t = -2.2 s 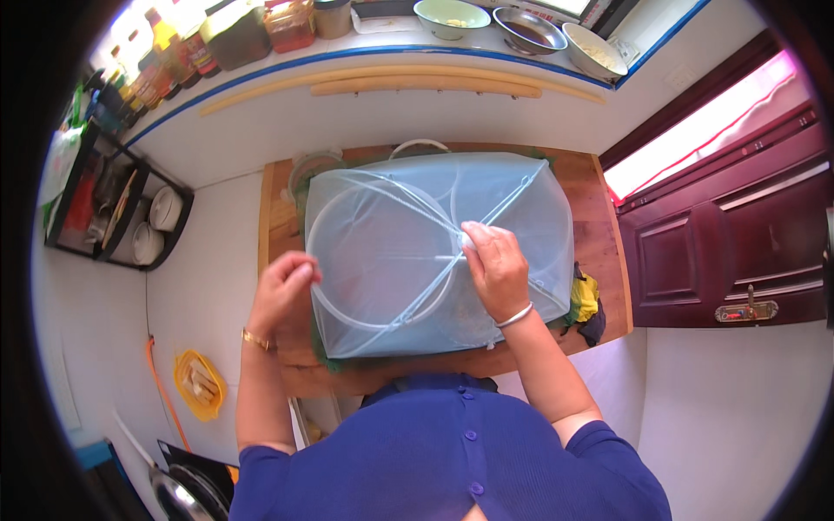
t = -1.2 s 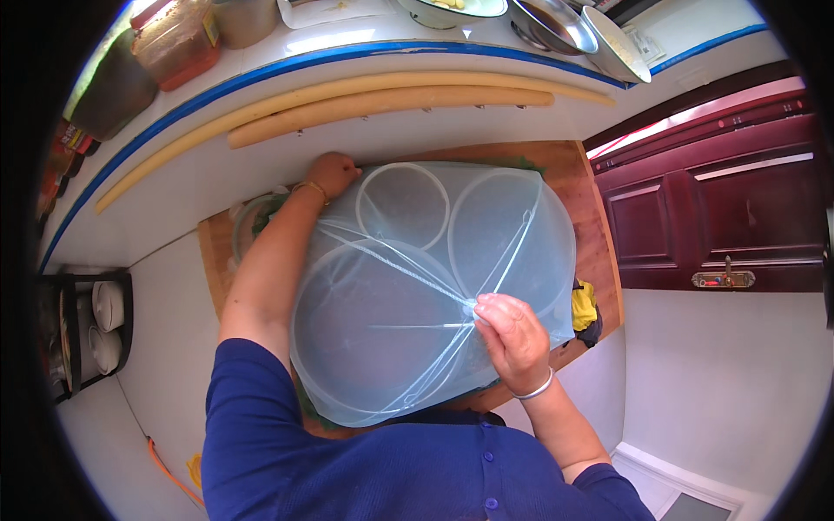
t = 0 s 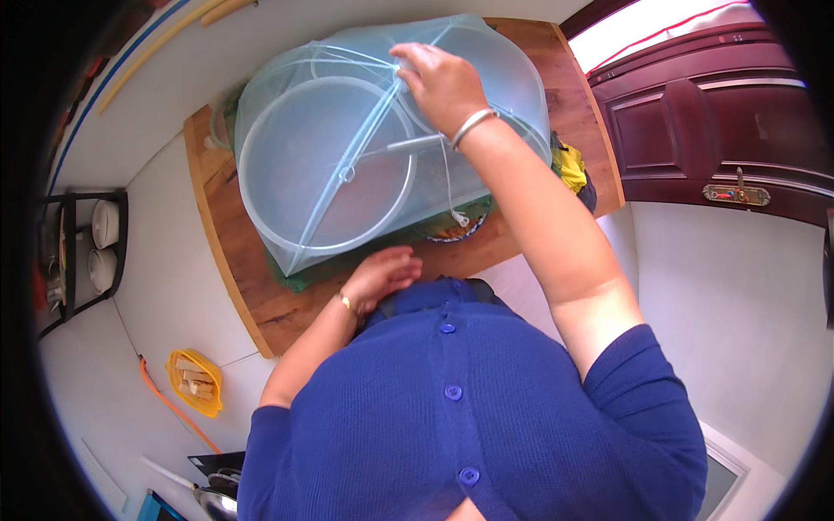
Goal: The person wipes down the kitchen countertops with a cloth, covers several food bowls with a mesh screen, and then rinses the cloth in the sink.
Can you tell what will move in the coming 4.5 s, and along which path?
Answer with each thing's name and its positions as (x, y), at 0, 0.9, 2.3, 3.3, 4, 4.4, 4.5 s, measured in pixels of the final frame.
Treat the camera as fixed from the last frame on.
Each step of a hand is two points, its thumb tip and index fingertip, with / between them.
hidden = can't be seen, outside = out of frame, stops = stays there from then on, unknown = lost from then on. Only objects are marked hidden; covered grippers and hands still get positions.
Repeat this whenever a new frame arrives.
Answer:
light blue mesh food cover: (391, 137) (402, 142) (402, 142) (398, 147) (396, 150) (382, 152) (381, 151)
patterned bowl of food: (451, 212) (446, 196) stops
left hand: (408, 257)/(414, 253) (417, 251)/(420, 245) (434, 242)/(441, 240) (407, 258)/(422, 271) (332, 241)/(330, 231) (338, 243)/(341, 233) (337, 243)/(340, 232)
right hand: (400, 68)/(397, 51) (396, 64)/(391, 49) (397, 69)/(391, 53) (401, 98)/(395, 82) (400, 92)/(396, 69) (403, 86)/(398, 62) (406, 85)/(400, 61)

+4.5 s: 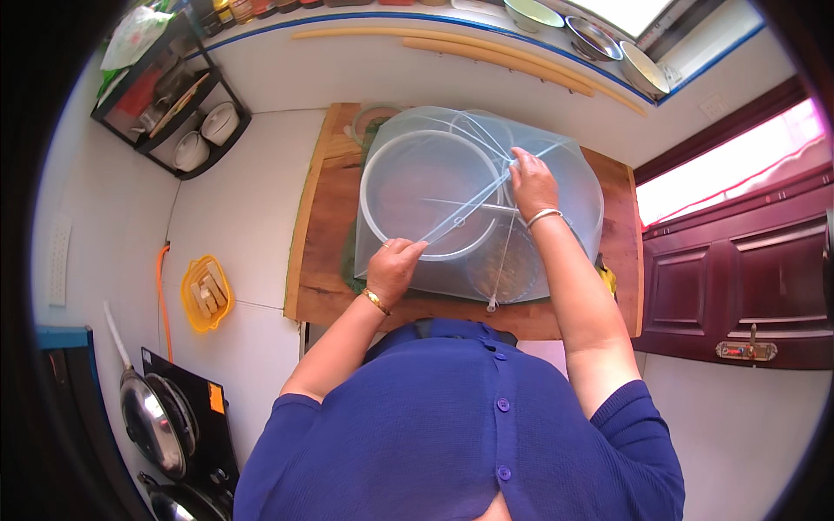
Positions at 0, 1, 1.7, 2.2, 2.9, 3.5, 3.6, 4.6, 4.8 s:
light blue mesh food cover: (480, 204) (489, 209) (508, 210) (505, 208) (490, 217) (500, 211) (499, 208) (487, 222) (483, 221)
yellow cloth with black trim: (607, 280) (607, 280) (601, 300) (690, 301) (495, 165) (511, 169) (514, 165) (543, 199) (543, 199)
left hand: (416, 252)/(423, 245) (466, 209)/(478, 195) (466, 203)/(482, 191) (470, 202)/(485, 191) (470, 211)/(483, 201) (444, 218)/(451, 205) (434, 221)/(440, 209) (396, 297)/(400, 299) (428, 284)/(429, 291)
right hand: (514, 168)/(516, 150) (509, 169)/(515, 147) (618, 314)/(621, 314) (734, 306)/(726, 288) (598, 151)/(595, 147) (507, 171)/(510, 145) (506, 167)/(517, 135) (528, 289)/(523, 292) (527, 298)/(523, 302)

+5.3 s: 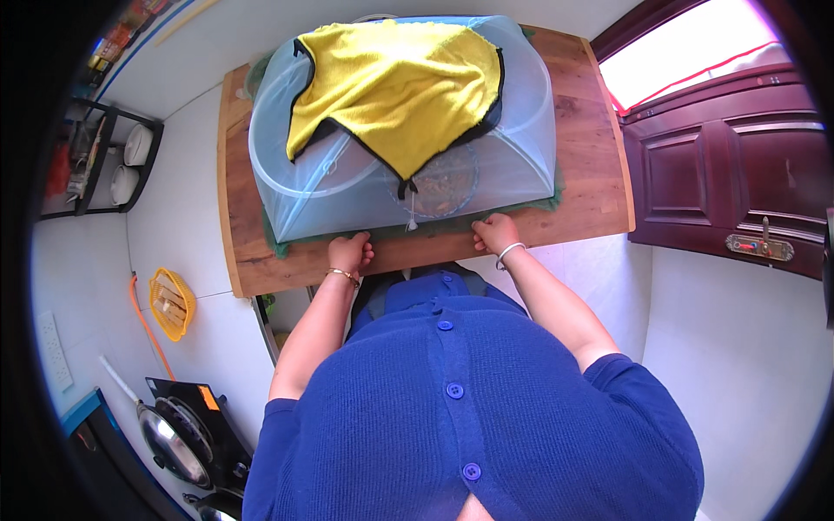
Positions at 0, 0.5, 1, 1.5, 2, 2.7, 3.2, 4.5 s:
light blue mesh food cover: (407, 137) (402, 130) (402, 130) (404, 133) (408, 136) (395, 129) (482, 108) (457, 119)
yellow cloth with black trim: (397, 91) (397, 91) (338, 47) (343, 39) (355, 45) (340, 49) (573, 82) (497, 36)
white round container of diced meat: hidden (366, 24) (366, 24) (366, 24) (363, 24) (320, 6) (320, 6) (304, 24)
left hand: (366, 229)/(365, 239) (337, 243)/(339, 248) (244, 106)/(248, 100) (354, 35)/(356, 37) (363, 36)/(362, 40) (204, 149)/(209, 144) (270, 85)/(277, 83) (295, 49)/(290, 52)
right hand: (473, 220)/(477, 230) (468, 215)/(469, 210) (396, 65)/(388, 28) (382, 82)/(388, 51) (388, 98)/(387, 67) (434, 73)/(411, 44) (656, 128)/(659, 102) (604, 66)/(601, 39)

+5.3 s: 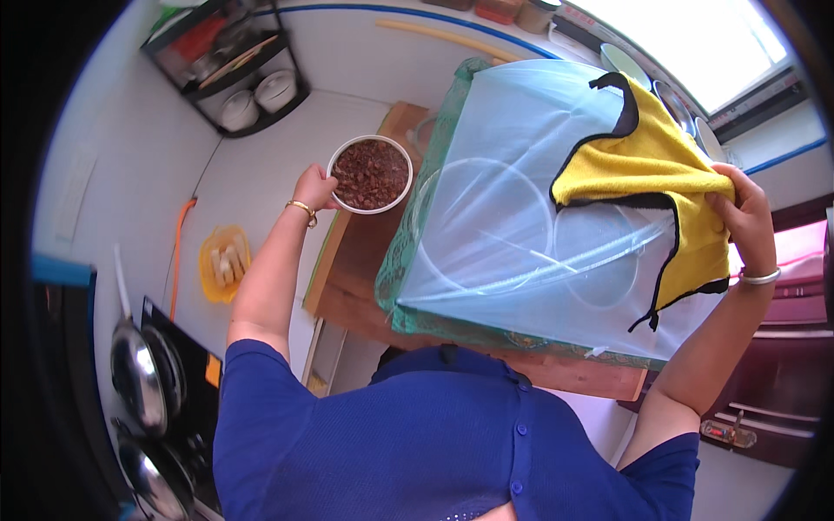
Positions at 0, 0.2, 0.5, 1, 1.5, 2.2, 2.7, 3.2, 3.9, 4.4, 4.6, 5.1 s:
light blue mesh food cover: (547, 221) (544, 242) (554, 262) (559, 262) (566, 243) (566, 244) (581, 258) (583, 265) (571, 258) (554, 238) (554, 241) (547, 244)
yellow cloth with black trim: (654, 182) (644, 183) (630, 204) (644, 218) (645, 216) (635, 222) (631, 228) (627, 227) (606, 227) (578, 222) (574, 225) (562, 216)
white round container of diced meat: (370, 175) (362, 239) (380, 293) (386, 303) stops
large round basin: (482, 227) (482, 227) (482, 227) (482, 227) (500, 215) (506, 205) (503, 192) stops
left hand: (334, 180)/(327, 179) (325, 244)/(318, 243) (343, 302)/(337, 301) (386, 258)/(380, 239) (409, 217)/(413, 218) (399, 203)/(393, 197) (480, 243)/(483, 241) (502, 298)/(505, 298) (462, 323)/(466, 325) (441, 329)/(446, 329) (440, 316)/(444, 313) (447, 294)/(446, 267)
right hand: (711, 192)/(709, 173) (699, 190)/(695, 168) (673, 205)/(671, 181) (691, 225)/(688, 205) (683, 228)/(681, 212) (669, 228)/(670, 214) (670, 235)/(672, 220) (665, 236)/(666, 219) (646, 236)/(648, 219) (621, 237)/(621, 220) (615, 240)/(614, 223) (601, 222)/(602, 207)

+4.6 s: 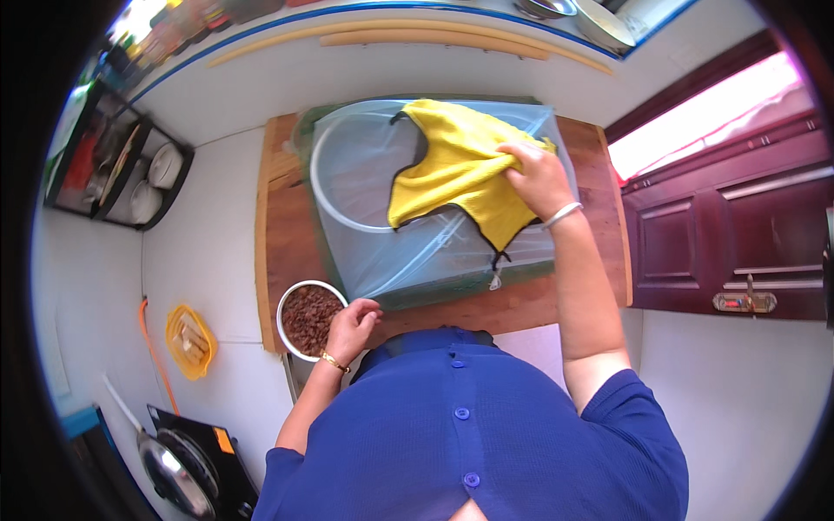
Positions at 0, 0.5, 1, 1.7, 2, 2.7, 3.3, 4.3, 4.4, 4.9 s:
light blue mesh food cover: (437, 198) (438, 201) (424, 195) (405, 179) (416, 186) (459, 204) (485, 207) (468, 199) stops
clear round clip lid: (310, 133) (310, 133) (310, 133) (289, 143) (277, 145) stops
left hand: (373, 313)/(377, 308) (367, 290)/(355, 266) (298, 183)/(298, 184) (276, 167)/(273, 175) (310, 188)/(306, 185) (365, 267)/(363, 263) (429, 211)/(433, 172) (497, 163)/(488, 132) stops
right hand: (511, 166)/(503, 149) (493, 152)/(489, 136) (501, 155)/(495, 138) (503, 160)/(495, 141) (506, 164)/(507, 131) (567, 236)/(568, 231) (493, 302)/(490, 287) (490, 282)/(486, 281) (489, 281)/(486, 279) (509, 292)/(508, 286)

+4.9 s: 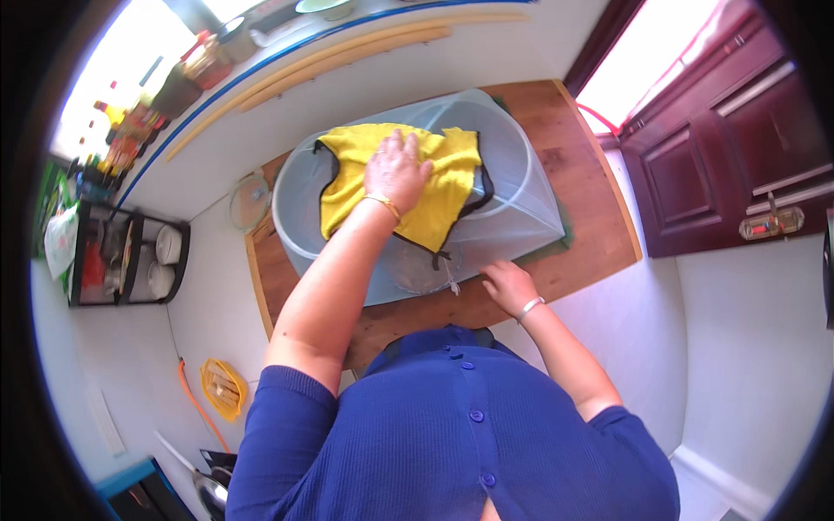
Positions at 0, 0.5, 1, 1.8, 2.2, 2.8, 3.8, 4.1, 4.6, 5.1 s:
light blue mesh food cover: (420, 198) (405, 204) (400, 198) stops
white round container of diced meat: (318, 349) (318, 349) (318, 349) (318, 349) (318, 349) (318, 349) (318, 349) (304, 348) (256, 262) (255, 190)
clear round clip lid: (250, 202) (250, 202) (250, 202) (250, 202) (251, 203) (212, 352) (316, 349) (298, 348) (253, 260) (254, 187)
left hand: (428, 163)/(410, 133) (435, 157)/(422, 126) (366, 225)/(357, 208) (276, 342)/(277, 336) (279, 355)/(278, 349) (235, 372)/(240, 356) (300, 358)/(301, 348) (286, 358)/(290, 352) (236, 276)/(242, 273) (236, 201)/(241, 208)
right hand: (489, 280)/(487, 275) (490, 246)/(484, 229) (442, 285)/(430, 274) (282, 280)/(276, 272) (269, 220)/(264, 216) (234, 333)/(226, 323) (345, 331)/(348, 318) (325, 334)/(329, 323) (273, 243)/(280, 237) (273, 165)/(282, 159)

